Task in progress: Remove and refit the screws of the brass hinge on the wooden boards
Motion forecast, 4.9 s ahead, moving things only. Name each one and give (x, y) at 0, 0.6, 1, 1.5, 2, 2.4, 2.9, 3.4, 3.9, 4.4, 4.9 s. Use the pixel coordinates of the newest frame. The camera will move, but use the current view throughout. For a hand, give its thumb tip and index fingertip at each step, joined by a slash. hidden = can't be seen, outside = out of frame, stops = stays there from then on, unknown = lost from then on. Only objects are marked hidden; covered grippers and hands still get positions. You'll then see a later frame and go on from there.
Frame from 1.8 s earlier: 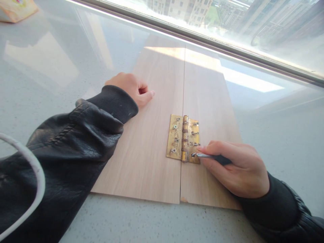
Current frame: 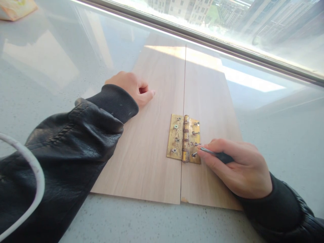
black-handled screwdriver: (220, 156) (223, 167) (221, 157) (221, 159) (220, 158) (219, 158) (217, 155) (216, 153) (219, 157) (217, 154) (215, 151)
right hand: (201, 150)/(203, 156) (200, 160)/(200, 167) (201, 155)/(201, 161) (204, 155)/(200, 156) (201, 154)/(199, 152) (203, 154)/(200, 155) (199, 150)/(202, 154) (199, 149)/(201, 153) (204, 154)/(199, 156) (200, 149)/(201, 152) (199, 147)/(201, 149)

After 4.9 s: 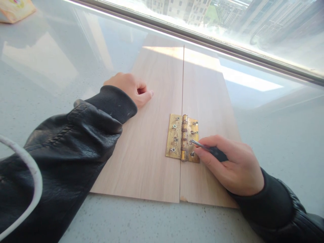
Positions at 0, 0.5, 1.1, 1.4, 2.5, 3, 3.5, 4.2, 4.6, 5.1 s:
black-handled screwdriver: (213, 151) (215, 145) (219, 151) (221, 157) (217, 152) (216, 158) (214, 152) (221, 159) (216, 157) (216, 152)
right hand: (197, 147)/(199, 149) (193, 144)/(204, 152) (198, 149)/(197, 148) (200, 155)/(199, 157) (196, 148)/(198, 154) (195, 155)/(191, 157) (200, 148)/(202, 155) (201, 153)/(208, 163) (194, 155)/(197, 158) (195, 151)/(200, 154)

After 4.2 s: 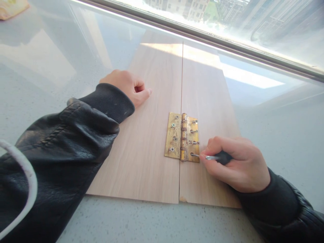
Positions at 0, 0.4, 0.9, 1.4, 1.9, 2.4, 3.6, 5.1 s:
black-handled screwdriver: (221, 157) (216, 155) (216, 151) (215, 154) (217, 149) (219, 151) (215, 157) (218, 154)
right hand: (201, 151)/(208, 162) (194, 154)/(196, 157) (194, 150)/(200, 153) (192, 152)/(200, 156) (196, 146)/(198, 149) (200, 146)/(203, 150) (196, 154)/(201, 157) (200, 155)/(203, 150)

